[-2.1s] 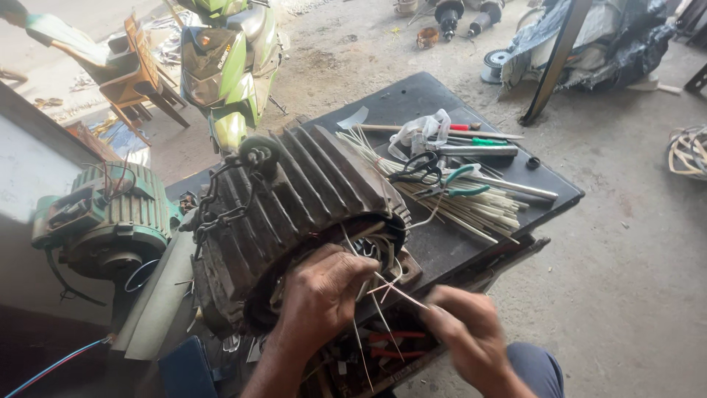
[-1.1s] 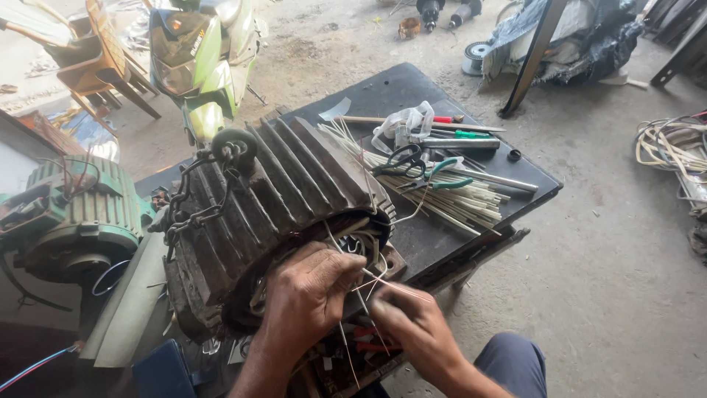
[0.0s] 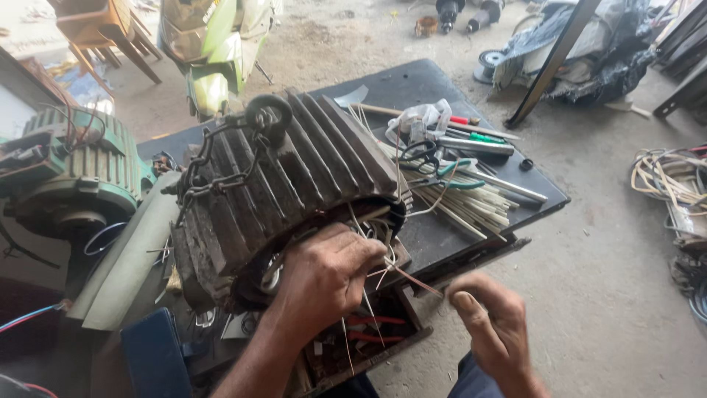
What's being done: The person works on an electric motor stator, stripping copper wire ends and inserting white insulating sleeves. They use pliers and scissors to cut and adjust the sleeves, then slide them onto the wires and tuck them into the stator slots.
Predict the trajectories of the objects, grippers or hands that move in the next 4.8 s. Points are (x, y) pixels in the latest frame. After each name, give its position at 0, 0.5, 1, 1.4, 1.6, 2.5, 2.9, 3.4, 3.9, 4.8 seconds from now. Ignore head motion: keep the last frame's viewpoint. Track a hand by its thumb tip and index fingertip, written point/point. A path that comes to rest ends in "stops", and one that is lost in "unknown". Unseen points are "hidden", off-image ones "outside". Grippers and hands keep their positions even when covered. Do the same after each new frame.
dark-handled scraping knife: hidden hidden hidden (411, 353) (416, 342) (437, 289) (399, 270) (453, 307) (493, 333) (477, 365)
white-sleeved copper lead wire: (392, 266) (388, 269) (389, 261) (390, 267) (385, 265) (395, 252) (388, 254) (391, 255) (391, 263) (380, 252)
left hand: (376, 263)/(381, 253) (372, 263)/(378, 251) (375, 263)/(380, 252) (375, 263)/(382, 251) (370, 263)/(378, 251) (381, 257)/(373, 256) (381, 257)/(376, 250) (378, 260)/(374, 256) (378, 263)/(375, 253) (366, 248)/(355, 236)
right hand: (455, 299)/(445, 300) (408, 294)/(420, 286) (396, 272)/(383, 288) (421, 303)/(398, 329) (405, 266)/(382, 296) (426, 289)/(426, 275) (396, 272)/(394, 247) (422, 283)/(420, 254) (446, 287)/(436, 267) (481, 339)/(480, 323)

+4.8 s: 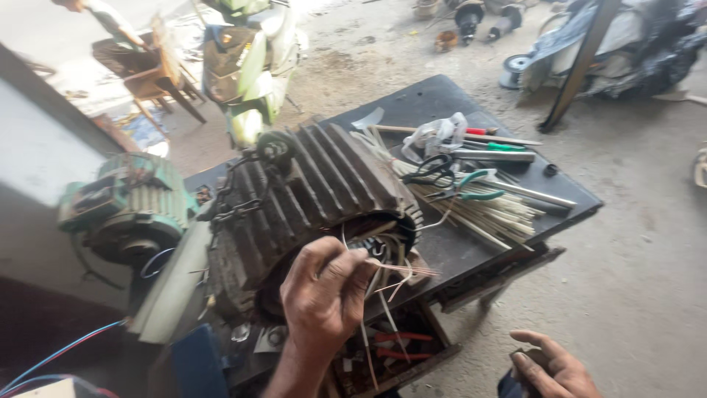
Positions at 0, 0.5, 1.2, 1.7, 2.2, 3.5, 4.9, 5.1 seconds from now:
dark-handled scraping knife: (513, 383) hidden hidden (433, 314) hidden hidden hidden hidden
white-sleeved copper lead wire: (384, 266) (289, 249) (327, 266) (385, 285) (388, 275) (389, 274) (345, 276) (345, 276)
left hand: (371, 263)/(360, 252) (304, 254)/(307, 244) (328, 300)/(325, 293) (371, 283)/(380, 271) (379, 273)/(387, 262) (377, 277)/(388, 265) (242, 299)/(244, 288) (308, 307)/(296, 283)
right hand: (515, 354)/(514, 337) (492, 339)/(494, 326) (492, 346)/(486, 333) (430, 315)/(430, 309) (406, 284)/(400, 295) (398, 297)/(410, 282) (457, 350)/(460, 347) (470, 360)/(471, 354)

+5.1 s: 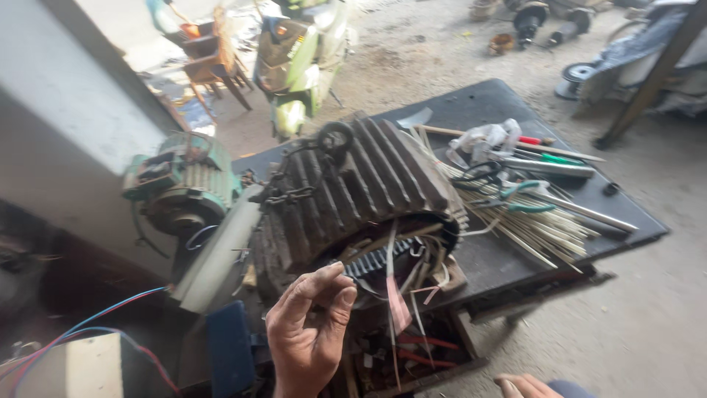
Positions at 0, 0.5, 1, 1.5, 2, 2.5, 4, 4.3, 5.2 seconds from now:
black-handled scissors: (484, 178) (484, 178) (484, 178) (484, 178) (484, 178) (484, 178) (486, 182) (552, 167) (577, 276)
dark-handled scraping knife: hidden (482, 313) (483, 315) (483, 318) (484, 321) (517, 335) hidden hidden hidden
bundle of long white insulating sleeves: (524, 222) (524, 222) (524, 222) (524, 222) (524, 222) (524, 222) (524, 222) (524, 222) (503, 202)
white-sleeved copper lead wire: (391, 271) (406, 236) (390, 210) stops
white-sleeved copper lead wire: (440, 285) (440, 285) (444, 277) (453, 267) (466, 290) (484, 297) (477, 295) stops
left hand: (348, 294)/(338, 269) (399, 238)/(411, 221) (386, 298)/(400, 300) (414, 345)/(422, 354) (449, 308)/(450, 296) (465, 277)/(469, 275) outside outside (561, 251)/(568, 249)
right hand: (497, 372)/(498, 366) (493, 326)/(483, 313) (459, 265)/(463, 283) (472, 302)/(454, 276) (475, 314)/(473, 302) (511, 332)/(508, 324) (485, 181)/(477, 177) (562, 184)/(556, 175) unknown

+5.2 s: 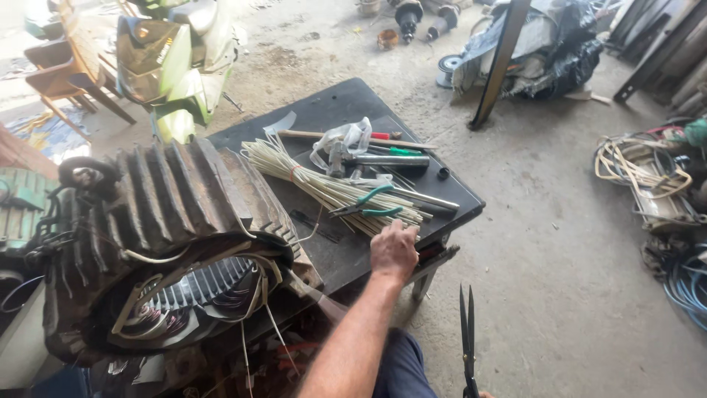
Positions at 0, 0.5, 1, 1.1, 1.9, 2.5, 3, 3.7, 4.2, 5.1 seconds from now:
black-handled scissors: (391, 256) (414, 303) (354, 235) (352, 226) (391, 301) (393, 299) (419, 315) (462, 313) (494, 311) (399, 286)
bundle of long white insulating sleeves: (337, 195) (340, 210) (318, 209) (313, 208) (322, 212) (358, 228) stops
left hand: (407, 231)/(415, 228) (368, 284)/(365, 277) (343, 295)/(337, 291) (336, 307)/(330, 299) (336, 283)/(341, 276) (343, 288)/(343, 282) (353, 308)/(359, 296) (514, 296)/(500, 303) (426, 242)/(422, 241) (353, 252)/(349, 261)

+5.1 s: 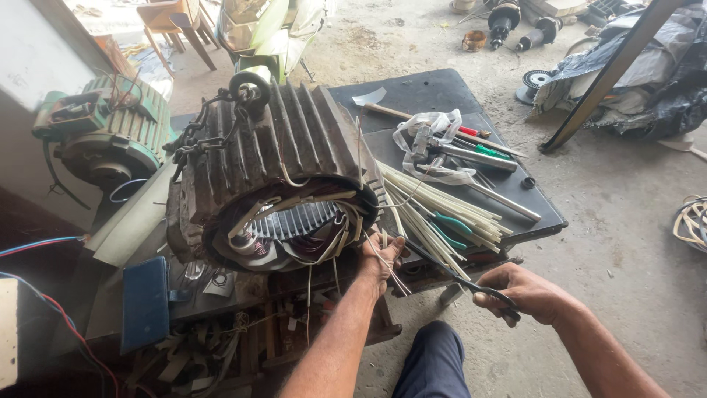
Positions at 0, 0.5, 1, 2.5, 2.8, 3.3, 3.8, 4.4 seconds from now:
black-handled scissors: (455, 276) (481, 275) (487, 290) (460, 223) (487, 241) (448, 340) (431, 335) (432, 335)
bunch of short white sleeve pieces: hidden hidden hidden hidden (400, 217) (403, 276) (401, 279) (404, 282)
left hand: (405, 237)/(398, 244) (416, 221)/(410, 222) (410, 211)/(404, 210) (407, 218)/(403, 212) (409, 216)/(412, 217) (418, 277)/(417, 274) (409, 271)/(407, 279) (414, 273)/(412, 281)
right hand: (475, 296)/(478, 303) (501, 313)/(504, 315) (505, 325)/(507, 332) (472, 242)/(488, 240) (487, 254)/(505, 258) (439, 374)/(440, 370) (419, 387)/(426, 377) (419, 388)/(427, 375)

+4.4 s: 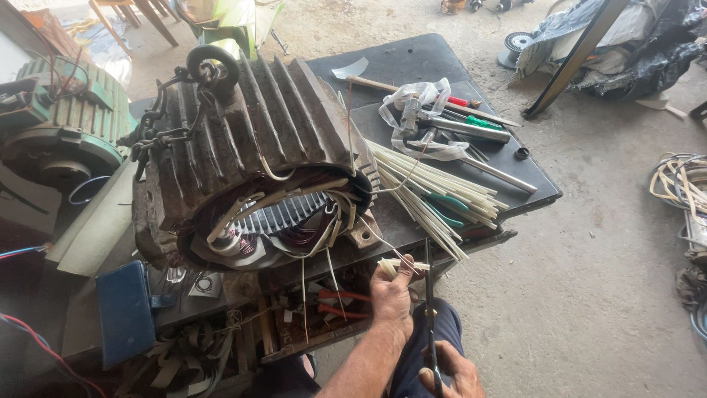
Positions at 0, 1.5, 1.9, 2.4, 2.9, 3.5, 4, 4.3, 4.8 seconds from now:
black-handled scissors: (430, 315) (438, 349) (450, 341) (454, 321) (430, 224) (419, 221) (409, 217) stops
bunch of short white sleeve pieces: (400, 266) (394, 317) (385, 313) (359, 297) (345, 296) (349, 293) (343, 266) (349, 244) (350, 244)
white-sleeved copper lead wire: (394, 251) (394, 251) (394, 251) (394, 251) (394, 251) (394, 251) (369, 234) (353, 249) (373, 272)
left hand: (410, 256)/(407, 264) (387, 334)/(407, 340) (383, 327)/(398, 333) (358, 280)/(373, 280) (358, 295)/(368, 292) (357, 291)/(369, 293) (355, 259)/(359, 266) (363, 235)/(369, 238) (360, 239)/(371, 248)
right hand: (420, 370)/(427, 355) outside/(467, 374) outside/(469, 390) (454, 380)/(453, 362) (428, 257)/(453, 235) (418, 230)/(416, 222) (382, 244)/(382, 232) (378, 257)/(379, 250) (416, 297)/(413, 288)

